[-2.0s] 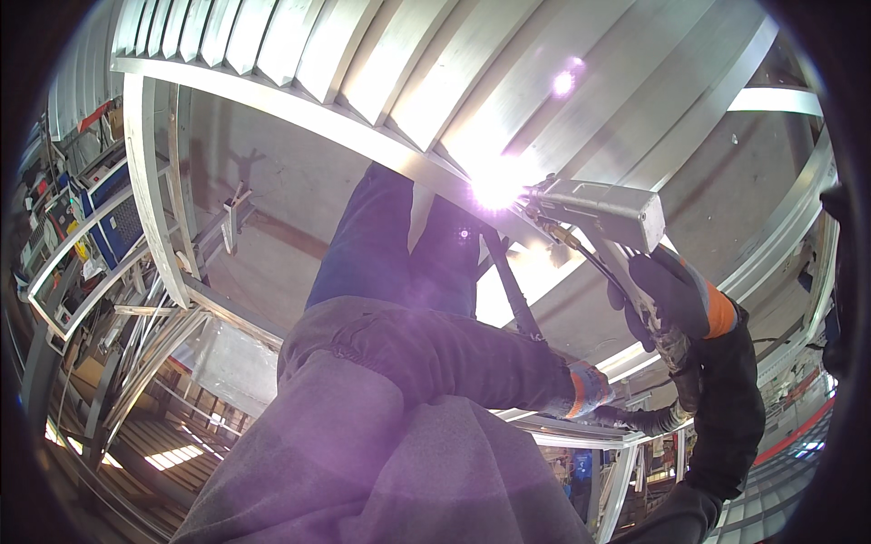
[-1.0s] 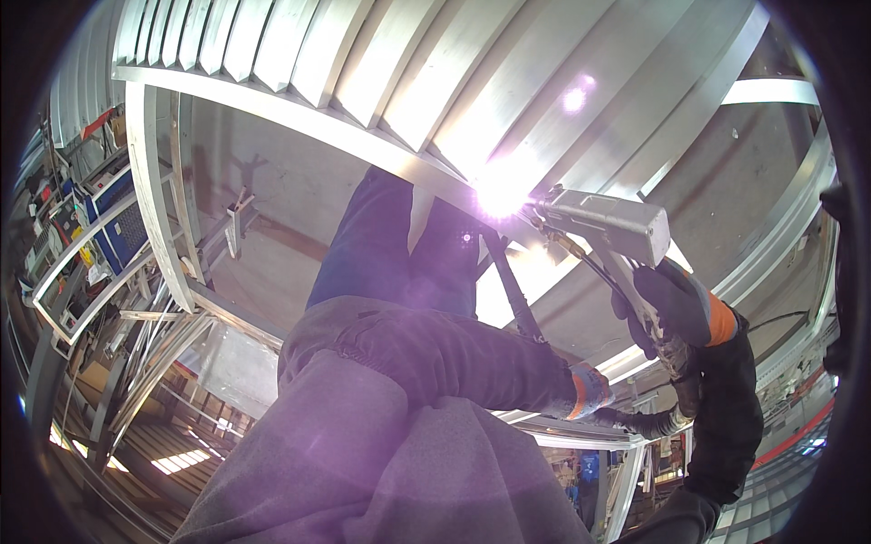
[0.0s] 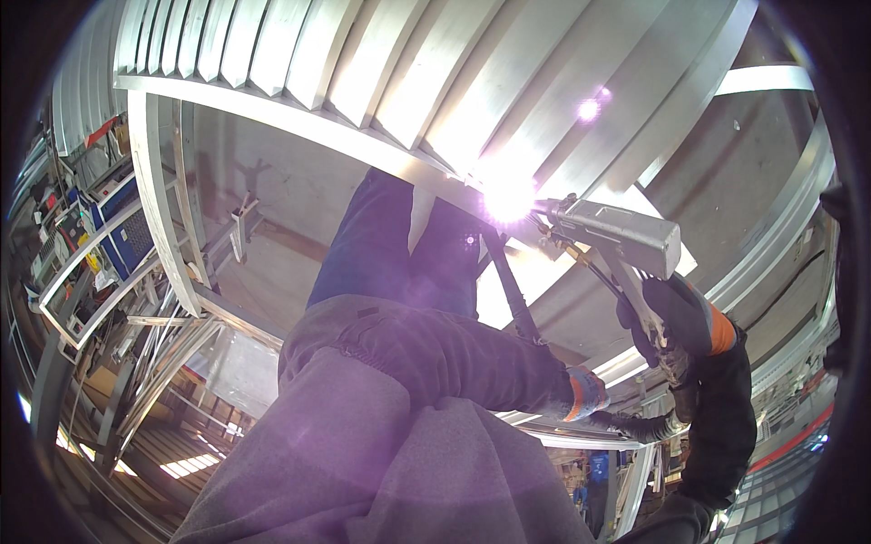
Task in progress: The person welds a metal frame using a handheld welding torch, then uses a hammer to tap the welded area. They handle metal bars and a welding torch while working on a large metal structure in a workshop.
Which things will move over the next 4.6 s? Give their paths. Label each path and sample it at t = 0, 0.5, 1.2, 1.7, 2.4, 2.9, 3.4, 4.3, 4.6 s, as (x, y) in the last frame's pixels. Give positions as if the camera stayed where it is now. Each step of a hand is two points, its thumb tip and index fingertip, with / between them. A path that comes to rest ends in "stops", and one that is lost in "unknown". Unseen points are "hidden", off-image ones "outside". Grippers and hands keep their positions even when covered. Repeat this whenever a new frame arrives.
silver handheld welding torch with black hose: (626, 238) (681, 245) (675, 247) (726, 298) (712, 321) (714, 320) (697, 315) (791, 366) (741, 303)
left hand: (585, 405)/(583, 405) (576, 413)/(578, 409) (571, 417)/(572, 409) (536, 245)/(555, 225) (548, 160)/(581, 165) (587, 168)/(605, 189) (563, 155)/(575, 149) (511, 375)/(542, 355) (533, 361)/(548, 348)
right hand: (646, 283)/(630, 305) (699, 296)/(662, 321) (697, 295)/(665, 322) (730, 364)/(687, 327) (697, 386)/(669, 338) (696, 387)/(669, 339) (680, 375)/(656, 333) (759, 421)/(733, 392) (732, 377)/(701, 367)

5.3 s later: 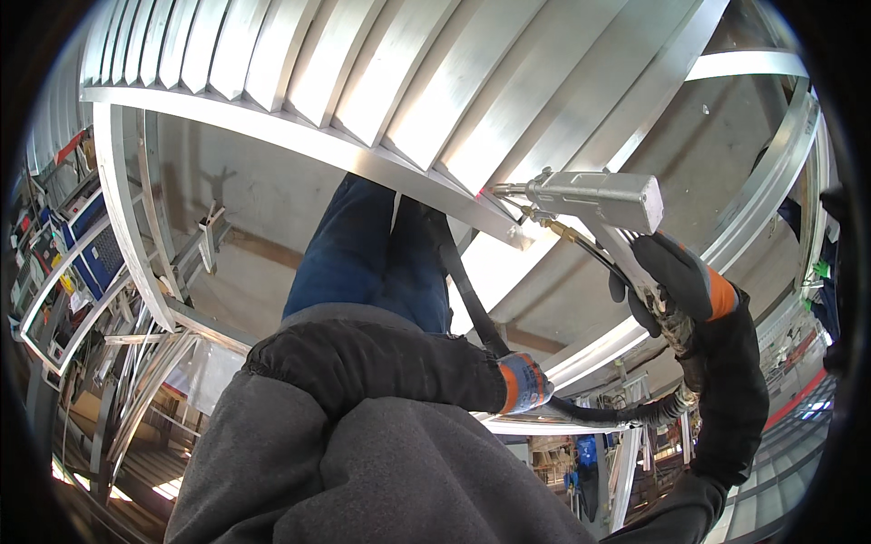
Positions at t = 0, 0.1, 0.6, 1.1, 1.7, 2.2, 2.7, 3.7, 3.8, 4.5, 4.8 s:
silver handheld welding torch with black hose: (602, 200) (598, 198) (587, 197) (585, 208) (584, 210) (591, 214) (597, 219) (606, 231) (610, 238) (613, 243) (615, 246)
left hand: (531, 393)/(523, 388) (534, 392)/(526, 386) (535, 394)/(524, 390) (533, 394)/(522, 390) (533, 395)/(525, 388) (536, 396)/(530, 393) (541, 396)/(528, 393) (536, 403)/(531, 400) stops
right hand: (642, 241)/(623, 272) (638, 239)/(621, 268) (626, 239)/(611, 258) (622, 252)/(607, 265) (622, 251)/(606, 262) (629, 250)/(612, 266) (631, 261)/(621, 279) (638, 271)/(628, 292) (638, 271)/(628, 292) (644, 278)/(630, 292) (644, 280)/(631, 295)

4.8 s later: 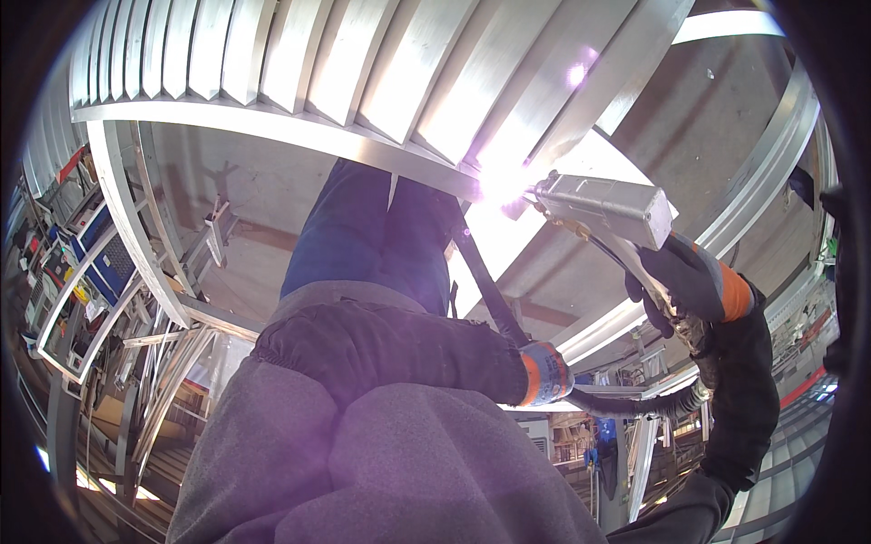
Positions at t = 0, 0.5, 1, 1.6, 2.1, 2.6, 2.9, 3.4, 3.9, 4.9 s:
silver handheld welding torch with black hose: (612, 211) (631, 204) (617, 209) (615, 214) (616, 217) (616, 217) (641, 216) (621, 217) stops
right hand: (646, 249)/(634, 266) (667, 247)/(646, 262) (653, 253)/(641, 274) (650, 258)/(638, 278) (651, 259)/(636, 276) (653, 259)/(640, 279) (672, 266)/(650, 284) (653, 264)/(640, 286) (653, 259)/(637, 277) (658, 260)/(643, 286)

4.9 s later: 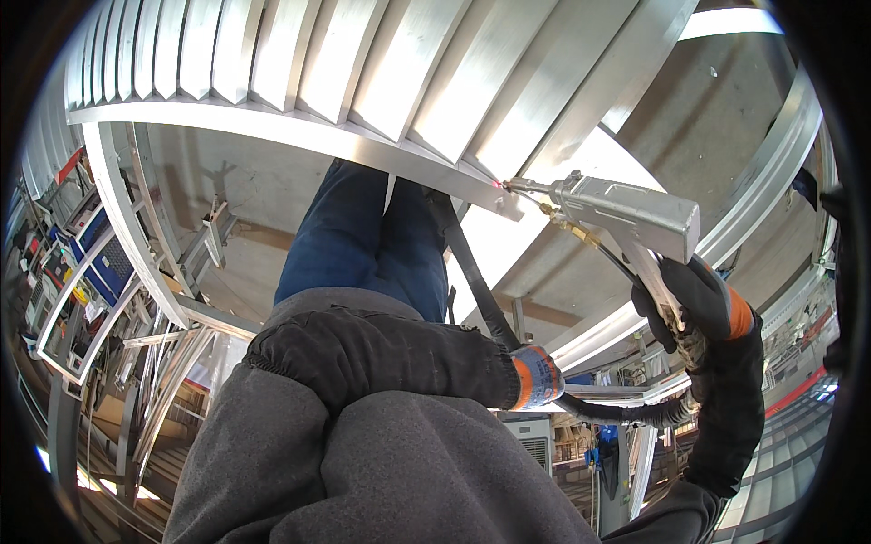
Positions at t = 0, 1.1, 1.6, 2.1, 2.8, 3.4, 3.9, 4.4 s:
silver handheld welding torch with black hose: (630, 215) (627, 220) (625, 220) (644, 222) (628, 226) (627, 226) (623, 225) (677, 217)
right hand: (664, 264)/(648, 290) (659, 266)/(643, 290) (656, 266)/(641, 290) (678, 272)/(655, 297) (660, 268)/(641, 291) (658, 262)/(638, 298) (654, 270)/(636, 290) (720, 280)/(677, 279)

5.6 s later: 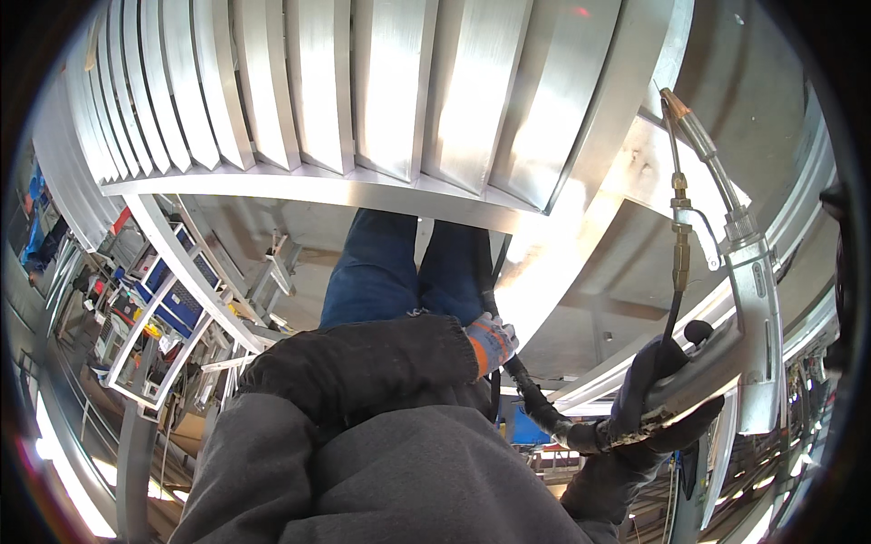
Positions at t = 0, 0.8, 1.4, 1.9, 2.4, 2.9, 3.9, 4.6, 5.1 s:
silver handheld welding torch with black hose: (749, 292) (738, 520) (720, 316) (619, 46) outside (209, 16) outside stops
small flat metal bar: hidden hidden hidden hidden hidden (181, 225) (115, 308) (321, 279) (547, 279)
left hand: (498, 350)/(507, 344) (525, 211)/(534, 189) (310, 214)/(308, 210) (338, 273)/(344, 270) (306, 272)/(316, 271) (188, 239)/(184, 238) (124, 354)/(114, 340) (330, 320)/(349, 303) (536, 307)/(531, 281)
right hand: (724, 395)/(688, 318) (668, 413)/(655, 344) (710, 256)/(686, 250) (563, 36)/(555, 48) outside (343, 172)/(355, 168) (175, 331)/(171, 312) (313, 355)/(325, 328) (510, 338)/(545, 311)

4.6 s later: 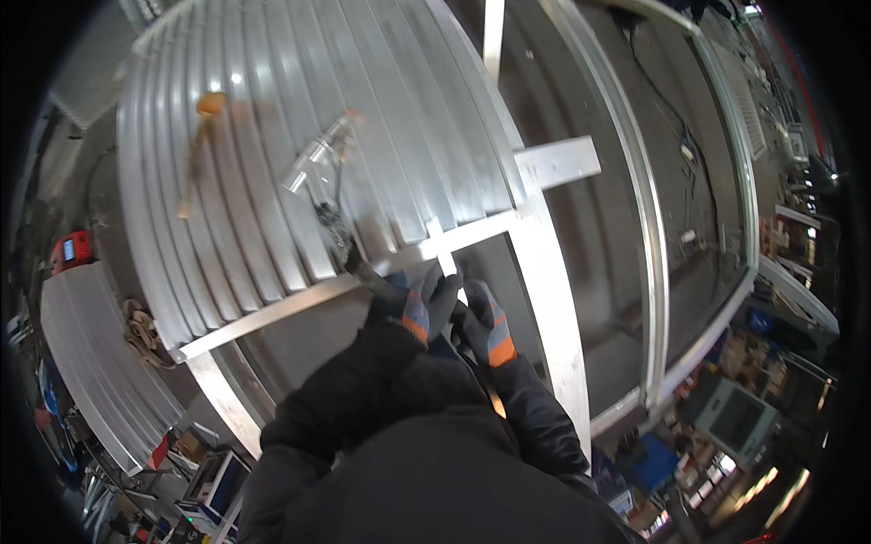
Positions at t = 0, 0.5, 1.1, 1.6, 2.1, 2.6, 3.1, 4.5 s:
small flat metal bar: (445, 256) (536, 236) (531, 223) (534, 225) (532, 220) (537, 216) (536, 215) (508, 237)
left hand: (457, 286)/(461, 276) (542, 249)/(532, 249) (544, 230)/(545, 241) (542, 224)/(547, 238) (542, 225)/(548, 238) (540, 212)/(555, 223) (540, 209)/(557, 224) (482, 270)/(486, 275)
right hand: (458, 309)/(457, 290) (545, 270)/(546, 246) (566, 250)/(549, 225) (569, 239)/(555, 223) (569, 238)/(553, 219) (589, 220)/(559, 209) (581, 212)/(554, 203) (533, 255)/(522, 241)

